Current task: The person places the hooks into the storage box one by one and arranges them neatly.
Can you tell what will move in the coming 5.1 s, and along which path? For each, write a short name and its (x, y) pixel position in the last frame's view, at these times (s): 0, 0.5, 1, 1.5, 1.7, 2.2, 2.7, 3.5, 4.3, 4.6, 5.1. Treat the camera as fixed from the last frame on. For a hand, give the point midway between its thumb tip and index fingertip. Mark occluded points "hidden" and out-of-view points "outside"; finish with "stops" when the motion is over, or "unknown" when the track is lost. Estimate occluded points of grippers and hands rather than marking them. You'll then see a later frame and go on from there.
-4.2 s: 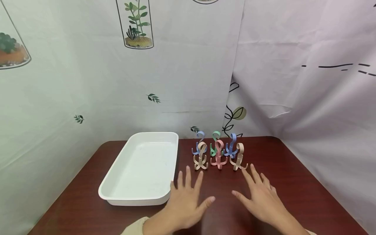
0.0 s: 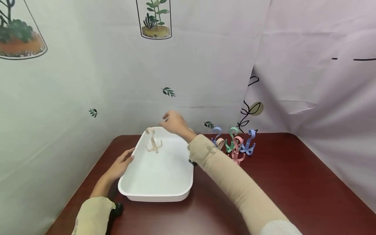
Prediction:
pink plastic hook: (237, 150) (237, 150) (236, 154) (238, 153) (239, 148) (222, 126) (186, 132) (178, 142) stops
right hand: (158, 121) (209, 122) (236, 138) (237, 138) (238, 132) (218, 107) (179, 115) (172, 128) (173, 129) (177, 126) (201, 127)

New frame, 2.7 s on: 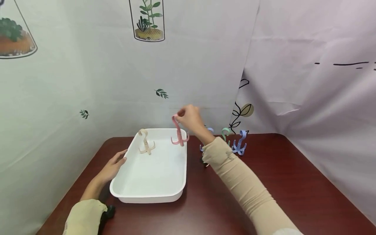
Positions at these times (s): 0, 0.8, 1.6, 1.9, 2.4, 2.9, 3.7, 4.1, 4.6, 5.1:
pink plastic hook: (179, 133) (172, 142) (173, 142) (173, 141) stops
beige plastic hook: (206, 163) (206, 163) (206, 163) (206, 163) (206, 163) (213, 153) (212, 150) (185, 139) (159, 143) (150, 153)
right hand: (172, 116) (165, 129) (166, 130) (170, 127) (194, 128) (209, 140) (208, 136) (184, 125) (155, 131) (146, 140)

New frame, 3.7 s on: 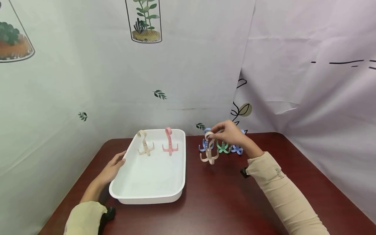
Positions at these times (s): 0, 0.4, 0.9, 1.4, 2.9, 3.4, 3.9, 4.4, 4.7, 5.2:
beige plastic hook: (209, 149) (182, 139) (156, 143) (149, 154) stops
light blue plastic hook: (204, 142) (204, 142) (204, 142) (204, 142) (204, 142) (204, 142) (208, 143) (209, 140) (203, 132) (182, 136)
right hand: (207, 136) (182, 125) (153, 132) (144, 141) (145, 145) (176, 125) (203, 127) (204, 127) (196, 120) (173, 121)

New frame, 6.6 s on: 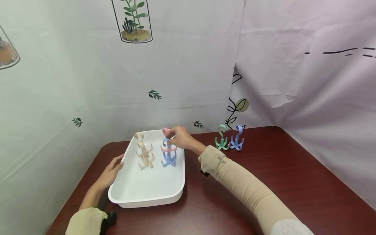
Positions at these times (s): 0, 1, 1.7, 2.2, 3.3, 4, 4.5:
light blue plastic hook: (169, 155) (172, 162) stops
green plastic hook: (222, 139) (222, 139) (221, 142) (205, 136) (144, 167) (145, 170) (145, 170)
right hand: (162, 142) (199, 120) (215, 127) (199, 119) (135, 153) (136, 158) (136, 159)

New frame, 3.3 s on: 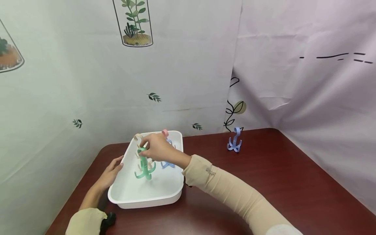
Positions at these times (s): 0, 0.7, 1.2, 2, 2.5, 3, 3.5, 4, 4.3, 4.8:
blue plastic hook: (235, 141) (235, 141) (235, 141) (235, 141) (235, 141) (234, 142) (200, 140) (171, 159) (167, 166) (169, 169)
right hand: (135, 153) (136, 158) (135, 159) (156, 145) (222, 122) (231, 130) (192, 124) (161, 143) (156, 153) (157, 155)

